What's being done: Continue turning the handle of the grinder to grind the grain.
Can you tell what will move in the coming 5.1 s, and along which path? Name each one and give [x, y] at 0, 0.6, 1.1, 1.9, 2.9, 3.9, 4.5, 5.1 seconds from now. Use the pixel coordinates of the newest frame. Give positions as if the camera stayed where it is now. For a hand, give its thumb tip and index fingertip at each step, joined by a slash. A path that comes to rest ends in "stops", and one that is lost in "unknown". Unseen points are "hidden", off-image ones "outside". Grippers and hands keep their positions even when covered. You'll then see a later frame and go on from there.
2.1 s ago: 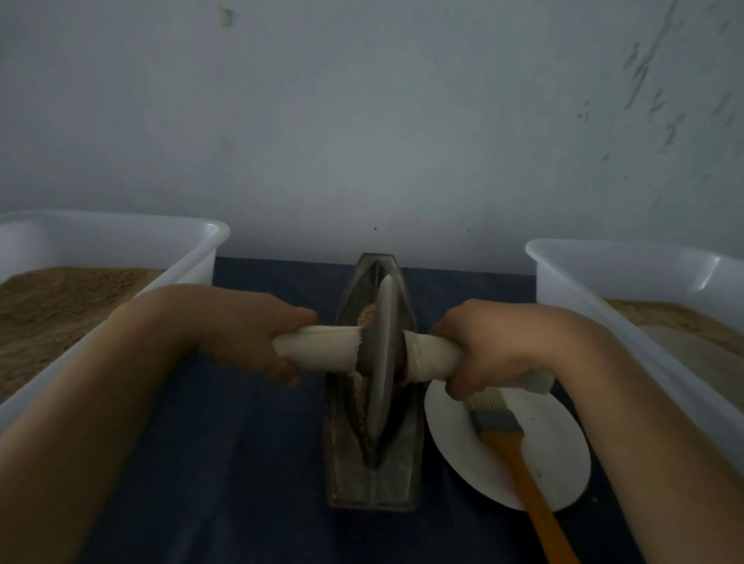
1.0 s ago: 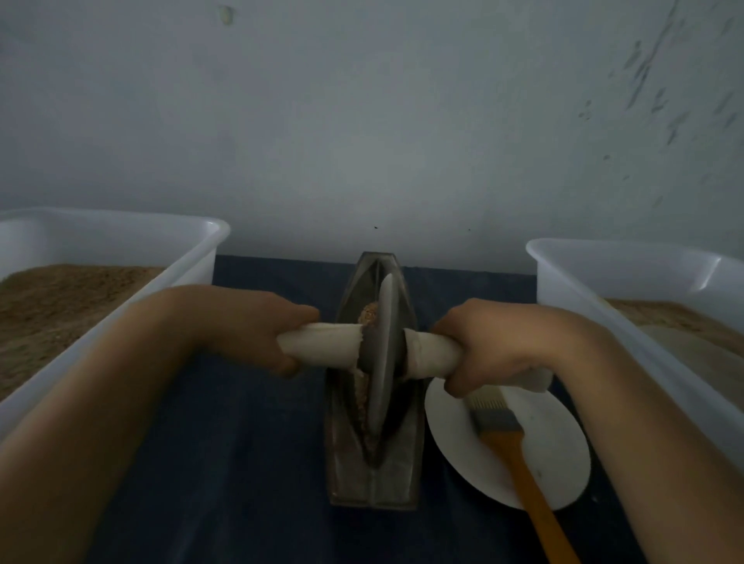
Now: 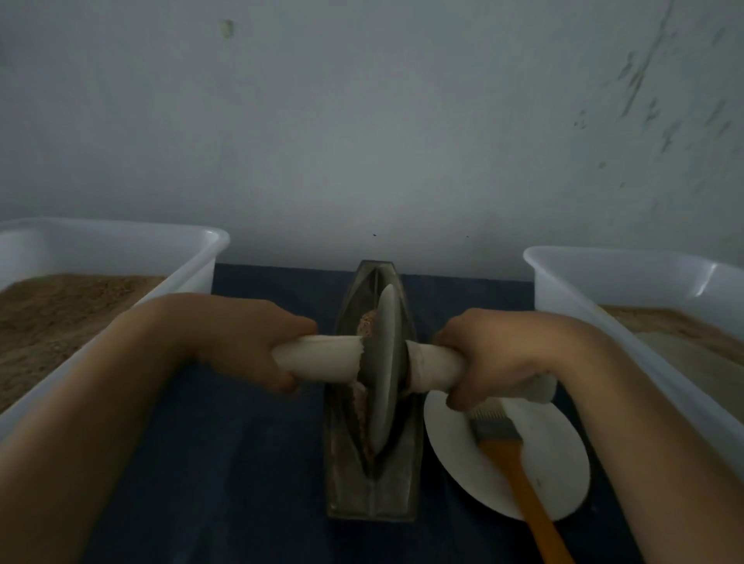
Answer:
metal grinding wheel with wrapped handle: [385, 364] [382, 306] [385, 365] [381, 309] [380, 305] [382, 311] [384, 360] [382, 310]
left hand: [305, 389]/[314, 366] [321, 311]/[320, 285] [300, 398]/[311, 369] [329, 318]/[324, 288] [322, 313]/[323, 287] [322, 317]/[321, 292] [310, 380]/[320, 354] [327, 316]/[326, 289]
right hand: [448, 404]/[438, 381] [423, 317]/[424, 303] [447, 403]/[440, 385] [418, 320]/[417, 302] [418, 317]/[418, 300] [422, 325]/[421, 308] [438, 395]/[425, 372] [418, 322]/[418, 305]

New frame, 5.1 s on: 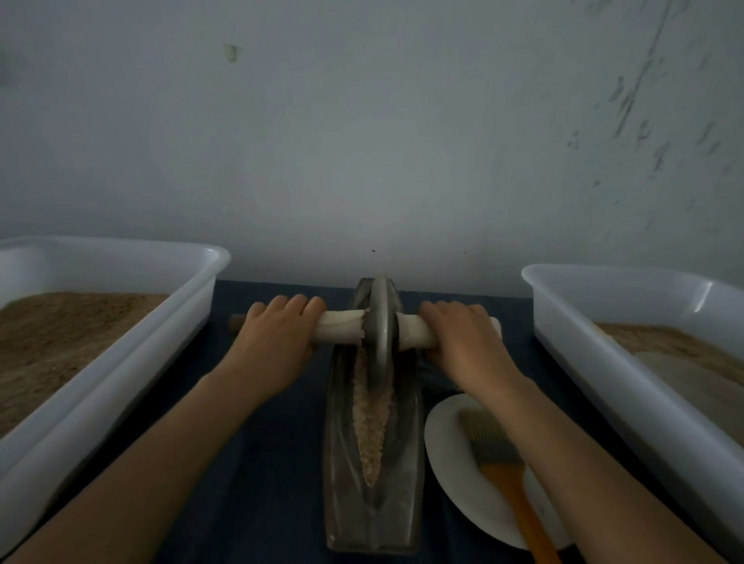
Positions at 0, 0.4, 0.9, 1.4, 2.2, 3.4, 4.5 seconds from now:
metal grinding wheel with wrapped handle: [381, 329] [380, 372] [379, 342] [382, 364] [379, 331] [380, 348] [382, 363]
left hand: [327, 335]/[326, 308] [315, 399]/[318, 371] [325, 347]/[325, 328] [325, 372]/[326, 349] [326, 335]/[334, 307] [324, 349]/[329, 324] [320, 376]/[325, 349]
right hand: [417, 342]/[418, 324] [429, 395]/[425, 372] [420, 358]/[415, 327] [426, 387]/[427, 368] [417, 342]/[418, 322] [423, 367]/[422, 346] [430, 391]/[429, 370]

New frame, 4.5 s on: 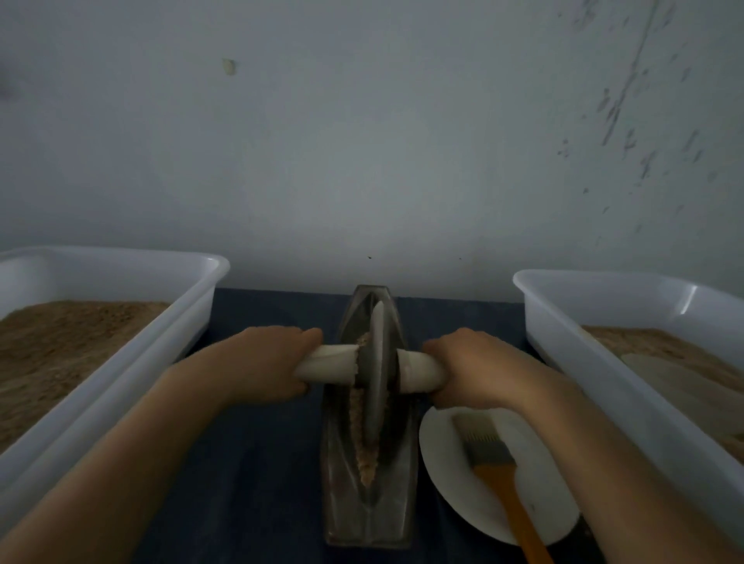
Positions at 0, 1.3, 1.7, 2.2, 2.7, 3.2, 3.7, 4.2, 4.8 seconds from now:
metal grinding wheel with wrapped handle: [378, 367] [382, 394] [375, 344] [379, 369] [377, 357] [375, 358] [373, 365] [375, 350] [373, 363]
left hand: [318, 381]/[322, 355] [307, 414]/[316, 391] [322, 350]/[323, 326] [324, 372]/[327, 346] [325, 358]/[324, 337] [321, 368]/[322, 342] [316, 385]/[319, 365] [323, 355]/[325, 330] [316, 380]/[317, 359]
right hand: [425, 395]/[424, 374] [444, 432]/[432, 408] [416, 354]/[414, 333] [421, 390]/[423, 369] [416, 370]/[413, 349] [414, 371]/[413, 351] [416, 385]/[412, 361] [416, 361]/[413, 342] [415, 378]/[416, 363]

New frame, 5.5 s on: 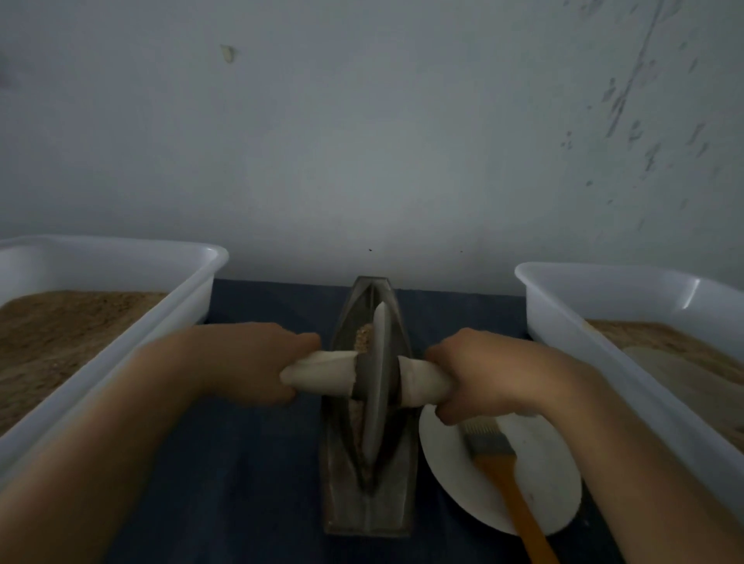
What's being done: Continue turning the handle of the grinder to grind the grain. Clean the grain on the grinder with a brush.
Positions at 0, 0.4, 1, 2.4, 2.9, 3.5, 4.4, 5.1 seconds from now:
metal grinding wheel with wrapped handle: [378, 378] [375, 346] [379, 368] [376, 361] [373, 328] stops
brush with orange handle: [500, 470] [500, 470] [500, 470] [500, 470] [500, 470] [506, 472] [398, 376] [405, 351]
left hand: [308, 393]/[314, 371] [317, 366]/[318, 343] [310, 387]/[321, 360] [313, 381]/[317, 361] [327, 332]/[326, 306] [321, 332]/[325, 302] stops
right hand: [434, 410]/[428, 392] [414, 358]/[414, 343] [425, 398]/[423, 379] [419, 381]/[412, 360] [406, 344]/[397, 284] [549, 548]/[544, 555] [379, 330]/[391, 356] [388, 314]/[396, 327]

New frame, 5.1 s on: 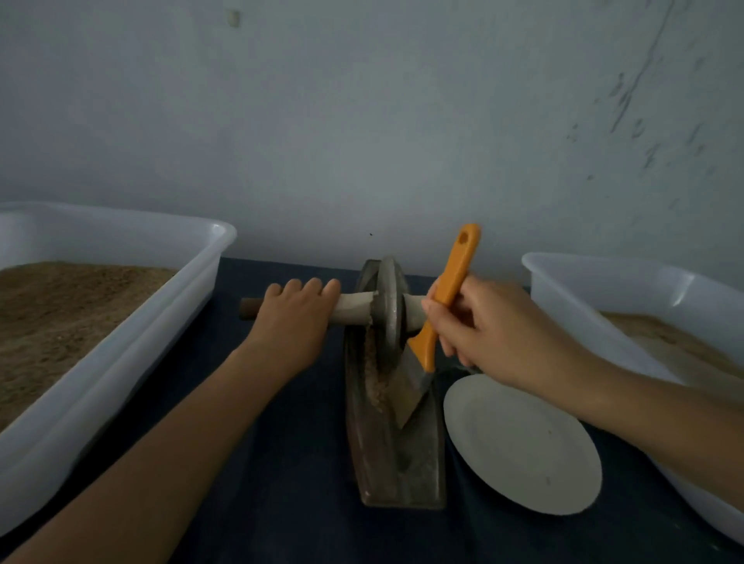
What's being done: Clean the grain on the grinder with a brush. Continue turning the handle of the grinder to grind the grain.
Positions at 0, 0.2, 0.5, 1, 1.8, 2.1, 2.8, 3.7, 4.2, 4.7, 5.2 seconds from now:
metal grinding wheel with wrapped handle: [389, 310] [390, 312] [388, 331] [379, 352] [381, 350] [382, 350] [383, 344] [382, 342] [383, 320] [385, 307] [399, 354]
brush with orange handle: [430, 333] [481, 296] [493, 205] [405, 259] [407, 260] [412, 271] [605, 346] [522, 459] stops
left hand: [332, 315]/[339, 283] [338, 318]/[346, 288] [336, 339]/[349, 307] [301, 407]/[330, 331] [303, 402]/[329, 329] [304, 399]/[331, 328] [317, 362]/[326, 327] [319, 363]/[330, 323] [312, 358]/[329, 311] [336, 314]/[335, 287] [335, 352]/[337, 333]
right hand: [418, 296]/[423, 309] [495, 238]/[493, 258] [513, 177]/[509, 204] [394, 247]/[404, 259] [402, 239]/[412, 264] [413, 247]/[422, 268] [601, 371]/[577, 342] [525, 414]/[501, 320] [448, 366]/[448, 327] [451, 341]/[450, 322] [441, 380]/[431, 348]

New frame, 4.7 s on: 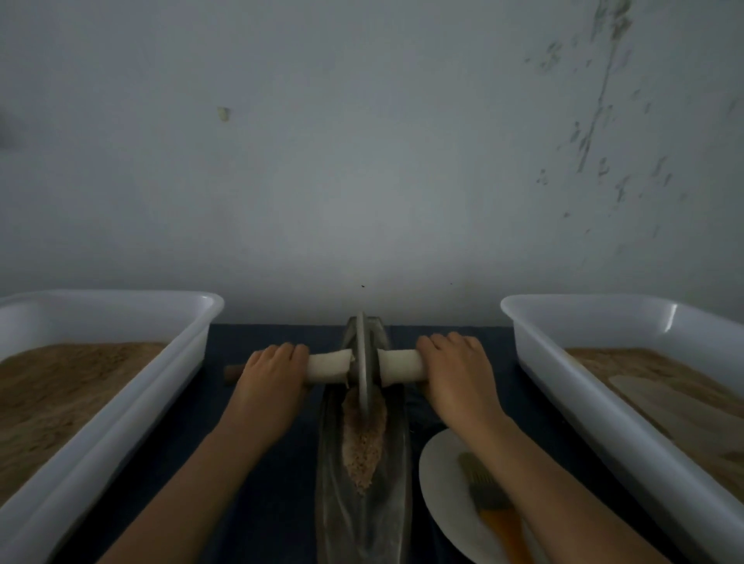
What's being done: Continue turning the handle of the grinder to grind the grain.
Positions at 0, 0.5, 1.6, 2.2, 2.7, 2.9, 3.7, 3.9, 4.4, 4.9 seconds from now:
metal grinding wheel with wrapped handle: [364, 366] [374, 416] [369, 415] [372, 366] [376, 422] [371, 391] [375, 422] [374, 404] [367, 363] [375, 414]
left hand: [316, 377]/[315, 350] [311, 419]/[312, 399] [308, 434]/[317, 411] [319, 379]/[325, 346] [314, 438]/[321, 417] [317, 406]/[321, 382] [308, 444]/[316, 418] [312, 426]/[316, 403] [314, 379]/[317, 349] [310, 434]/[321, 409]
right hand: [433, 395]/[428, 376] [417, 441]/[406, 408] [420, 422]/[413, 401] [413, 377]/[404, 347] [424, 450]/[427, 425] [411, 402]/[406, 378] [420, 453]/[424, 430] [415, 427]/[414, 405] [411, 374]/[398, 346] [421, 453]/[420, 426]

